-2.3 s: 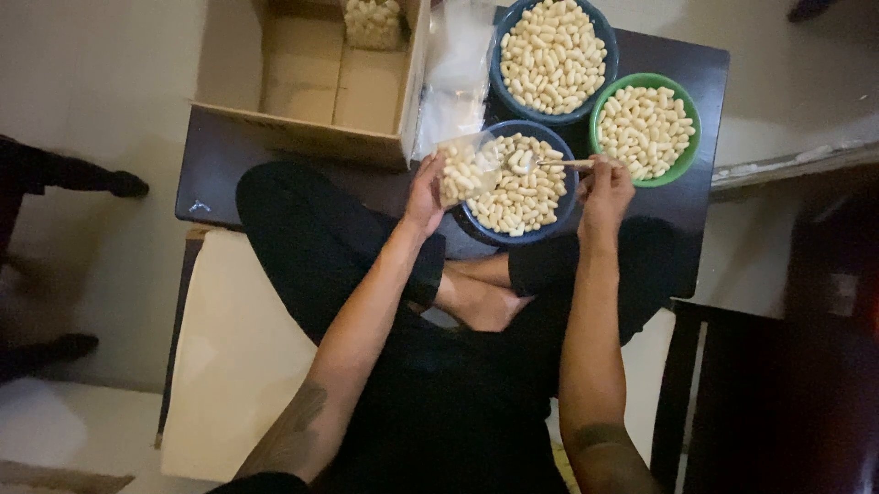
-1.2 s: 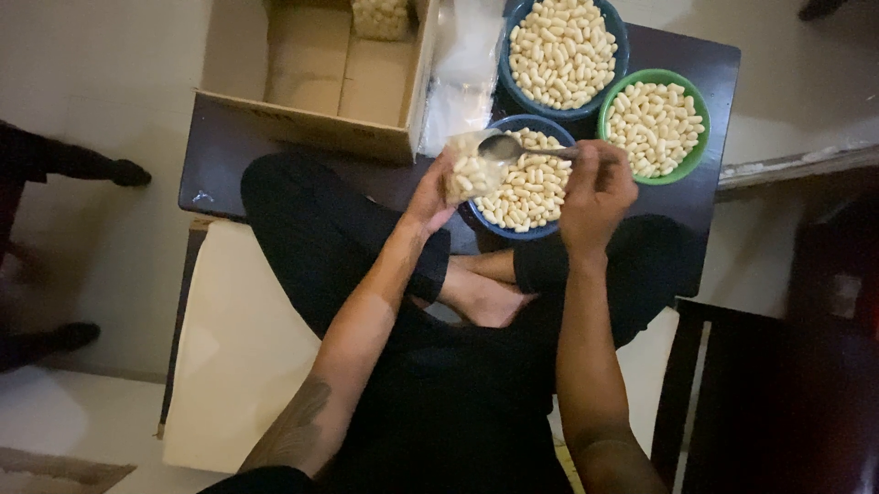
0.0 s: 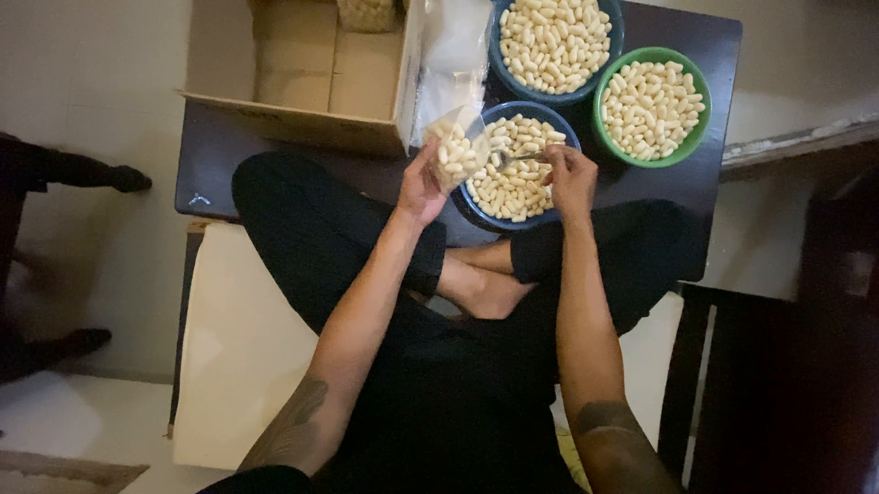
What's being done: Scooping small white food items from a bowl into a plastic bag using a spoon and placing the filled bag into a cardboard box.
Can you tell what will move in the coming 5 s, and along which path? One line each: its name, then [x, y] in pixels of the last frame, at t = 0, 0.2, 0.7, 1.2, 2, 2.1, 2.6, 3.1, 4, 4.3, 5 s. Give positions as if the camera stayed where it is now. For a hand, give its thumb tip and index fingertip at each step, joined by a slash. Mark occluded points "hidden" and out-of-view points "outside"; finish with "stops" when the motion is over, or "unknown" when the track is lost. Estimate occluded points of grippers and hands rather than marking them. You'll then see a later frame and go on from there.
clear plastic bag of white snacks: [457, 151] [455, 151] [457, 155] [462, 157] [472, 163] [470, 162] [461, 153] [462, 151] [456, 154] [456, 155] [465, 162]
metal spoon: [525, 158] [522, 163] [540, 152] [548, 151] [527, 147] [545, 139] [539, 155] [533, 158] [530, 159] [528, 171] [551, 155]
left hand: [430, 139]/[447, 132] [431, 141]/[446, 134] [433, 143]/[448, 139] [438, 144]/[452, 139] [449, 143]/[471, 148] [443, 143]/[467, 144] [427, 134]/[456, 133] [424, 138]/[450, 133] [421, 139]/[442, 132] [422, 138]/[441, 133] [431, 142]/[448, 139]
right hand: [550, 147]/[548, 151] [550, 150]/[547, 153] [585, 146]/[579, 149] [599, 147]/[593, 148] [572, 147]/[565, 145] [605, 151]/[593, 144] [568, 145]/[564, 147] [571, 147]/[563, 148] [571, 146]/[564, 150] [567, 152]/[559, 156] [605, 142]/[593, 146]

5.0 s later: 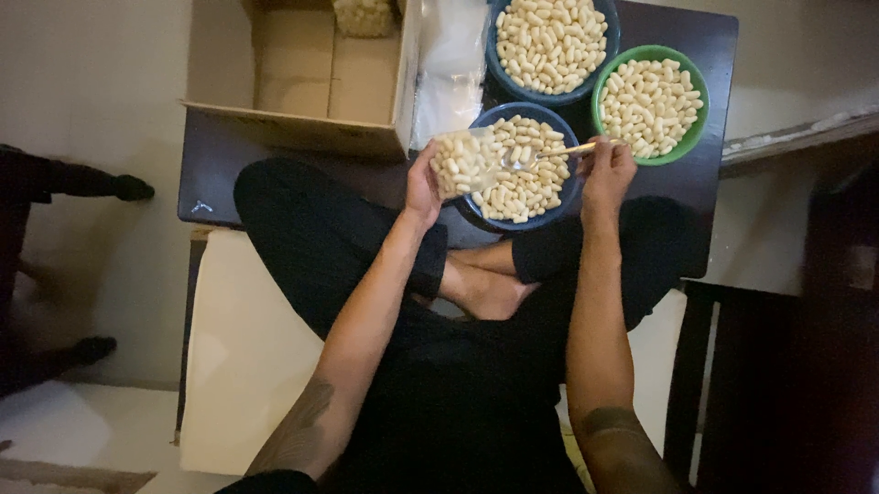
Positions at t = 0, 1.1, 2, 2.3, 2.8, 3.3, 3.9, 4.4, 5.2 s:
metal spoon: [551, 154] [551, 166] [544, 159] [547, 159] [546, 158] [522, 143] [565, 136] [528, 161] [557, 139]
left hand: [430, 143]/[447, 139] [418, 138]/[444, 137] [417, 139]/[439, 135] [418, 140]/[441, 137] [420, 141]/[445, 138] [443, 140]/[473, 145] [438, 136]/[465, 136] [420, 129]/[457, 131] [432, 142]/[456, 139]
right hand: [605, 139]/[594, 144] [583, 152]/[574, 155] [593, 151]/[584, 156] [596, 153]/[588, 158] [595, 152]/[585, 156] [568, 135]/[557, 140] [617, 133]/[605, 134] [556, 149]/[550, 153] [620, 127]/[608, 135]

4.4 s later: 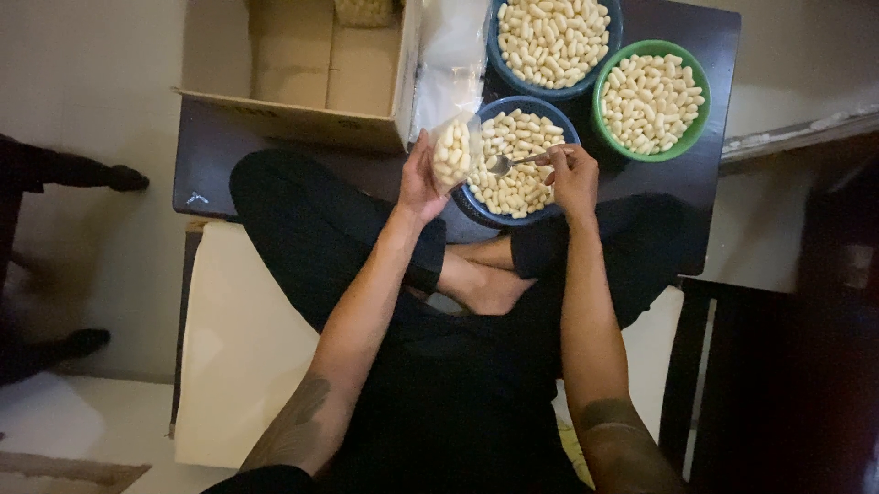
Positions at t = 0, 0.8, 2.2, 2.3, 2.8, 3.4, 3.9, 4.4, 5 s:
metal spoon: [526, 159] [555, 137] [566, 134] [557, 150] [534, 153] [537, 153] [551, 150] [526, 154] [542, 150]
left hand: [418, 125]/[456, 128] [430, 139]/[454, 136] [431, 138]/[456, 137] [428, 134]/[457, 134] [423, 132]/[451, 129] [424, 133]/[450, 130] [429, 136]/[450, 134] [420, 133]/[442, 129] [420, 135]/[444, 132]
right hand: [554, 147]/[548, 152] [619, 126]/[607, 133] [622, 134]/[609, 134] [594, 146]/[585, 148] [554, 156]/[554, 158] [581, 143]/[569, 156] [601, 141]/[590, 151] [548, 147]/[542, 157] [592, 147]/[581, 156]

